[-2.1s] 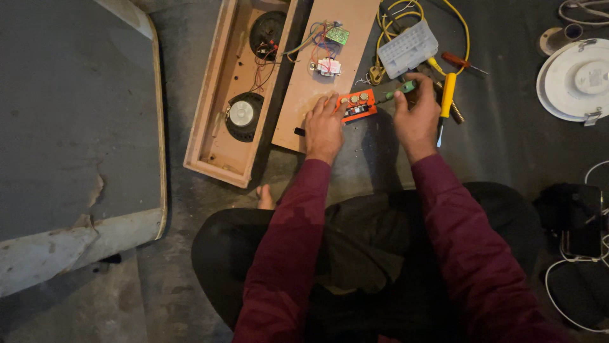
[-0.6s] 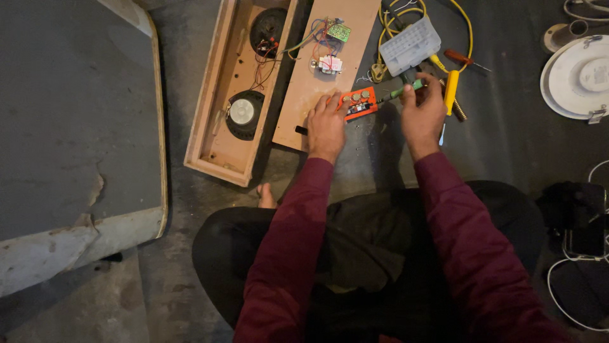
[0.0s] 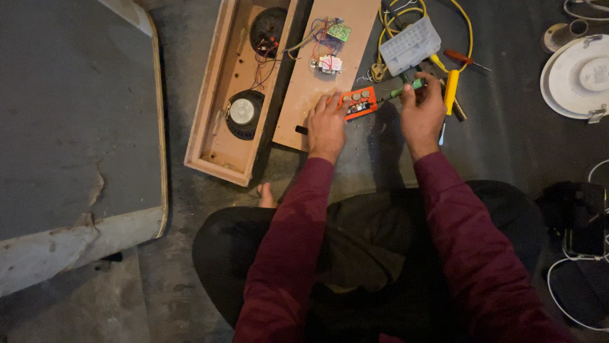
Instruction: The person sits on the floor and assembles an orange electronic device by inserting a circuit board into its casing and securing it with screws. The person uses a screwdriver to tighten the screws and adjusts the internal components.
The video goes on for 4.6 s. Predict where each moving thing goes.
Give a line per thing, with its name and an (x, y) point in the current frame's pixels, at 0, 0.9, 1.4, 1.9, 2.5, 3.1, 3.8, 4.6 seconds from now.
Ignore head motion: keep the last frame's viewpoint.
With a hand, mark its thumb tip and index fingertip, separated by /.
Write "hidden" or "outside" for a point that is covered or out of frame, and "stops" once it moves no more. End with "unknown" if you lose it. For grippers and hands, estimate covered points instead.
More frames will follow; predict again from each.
right hand: (407, 87)/(418, 76) (407, 87)/(417, 77) (407, 87)/(418, 77) (406, 87)/(418, 76) (406, 88)/(417, 78) (406, 87)/(417, 77) (404, 87)/(416, 77) (396, 90)/(412, 88)

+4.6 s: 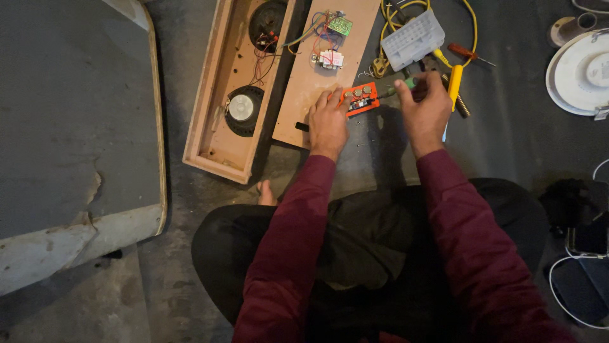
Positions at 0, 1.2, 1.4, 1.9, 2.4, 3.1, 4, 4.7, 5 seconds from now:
green screwdriver: (396, 90) (378, 95) (381, 94) (374, 97) (372, 99) (372, 100) (378, 99) stops
right hand: (399, 84)/(416, 82) (382, 93)/(389, 81) (387, 89)/(394, 81) (378, 95)/(386, 82) (377, 97)/(383, 85) (376, 99)/(380, 85) (383, 92)/(390, 87) stops

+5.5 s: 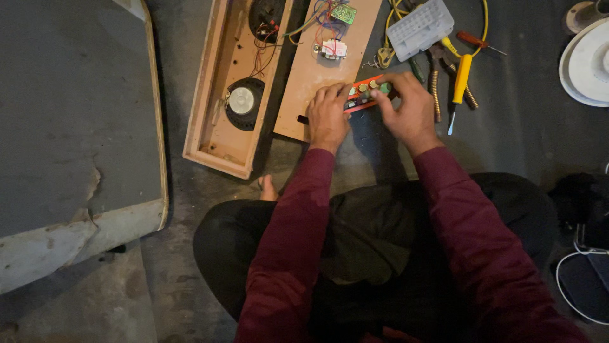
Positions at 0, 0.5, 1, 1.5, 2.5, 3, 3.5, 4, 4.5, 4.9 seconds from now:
orange electronic device with knobs: (364, 93) (365, 93) (361, 94) (353, 92) (348, 96) (341, 100) (349, 107) (361, 104) stops
green screwdriver: (380, 91) (386, 87) (415, 96) hidden hidden hidden (384, 112) stops
yellow screwdriver: (461, 85) (461, 85) (461, 85) (461, 85) (461, 85) (461, 85) (461, 85) (461, 85) (419, 82) (424, 96)
left hand: (348, 116)/(348, 82) (348, 116)/(349, 82) (343, 86)/(347, 98) (323, 91)/(321, 88) (328, 109)/(324, 86) (325, 110)/(323, 92) (330, 119)/(327, 100) (344, 129)/(345, 98) (347, 126)/(344, 96) (348, 123)/(345, 94)
right hand: (374, 92)/(383, 81) (386, 82)/(392, 74) (434, 62)/(425, 70) (382, 82)/(380, 88) (375, 89)/(373, 90) (379, 93)/(382, 83) (400, 102)/(410, 82) (399, 112)/(405, 96) (411, 100)/(421, 91) (456, 67)/(481, 36)

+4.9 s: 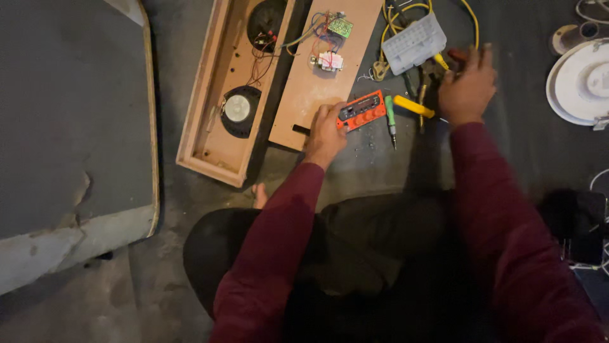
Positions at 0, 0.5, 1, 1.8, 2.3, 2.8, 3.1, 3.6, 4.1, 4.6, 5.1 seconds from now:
orange electronic device with knobs: (362, 111) (362, 109) (358, 124) (362, 124) (365, 114) stops
small red screwdriver: (459, 55) (447, 65) (381, 112) (360, 126) (360, 122) (361, 122) (361, 122) (362, 123) (362, 125) (362, 129) (358, 124)
left hand: (347, 129)/(345, 101) (346, 126)/(348, 103) (337, 126)/(338, 105) (340, 123)/(342, 110) (341, 113)/(340, 102) (342, 113)/(342, 102) (340, 112)/(339, 103) (344, 114)/(345, 105) stops
right hand: (450, 77)/(473, 49) (446, 67)/(458, 77) (371, 116)/(377, 106) (366, 127)/(367, 120) (362, 128)/(367, 122) (363, 128)/(366, 122) (362, 129)/(368, 125) (363, 128)/(369, 130) (363, 125)/(367, 130) (370, 128)/(362, 138) (360, 131)/(371, 125)

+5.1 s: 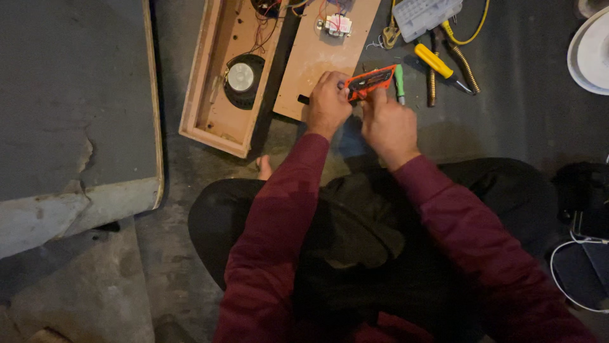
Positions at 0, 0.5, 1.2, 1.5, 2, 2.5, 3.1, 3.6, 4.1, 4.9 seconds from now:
orange electronic device with knobs: (369, 83) (369, 83) (366, 79) (367, 79) (367, 79) (367, 81) (356, 68) (357, 84) (346, 86) (347, 86)
small red screwdriver: (362, 97) (366, 98) (362, 97) (364, 97) (362, 98) (363, 98) (372, 92) (380, 87) (365, 84) (364, 90)
left hand: (346, 90)/(347, 80) (347, 91)/(348, 80) (344, 90)/(344, 79) (344, 92)/(345, 81) (344, 92)/(348, 79) (344, 95)/(348, 83) (335, 84)/(330, 77) (355, 77)/(353, 70) (345, 82)/(343, 80) (344, 87)/(343, 83)
right hand: (363, 105)/(376, 99) (371, 99)/(374, 110) (362, 101)/(370, 98) (371, 97)/(367, 108) (362, 104)/(372, 95) (364, 100)/(370, 102) (384, 83)/(383, 98) (369, 82)/(364, 89) (364, 87)/(372, 84) (362, 94)/(369, 89)

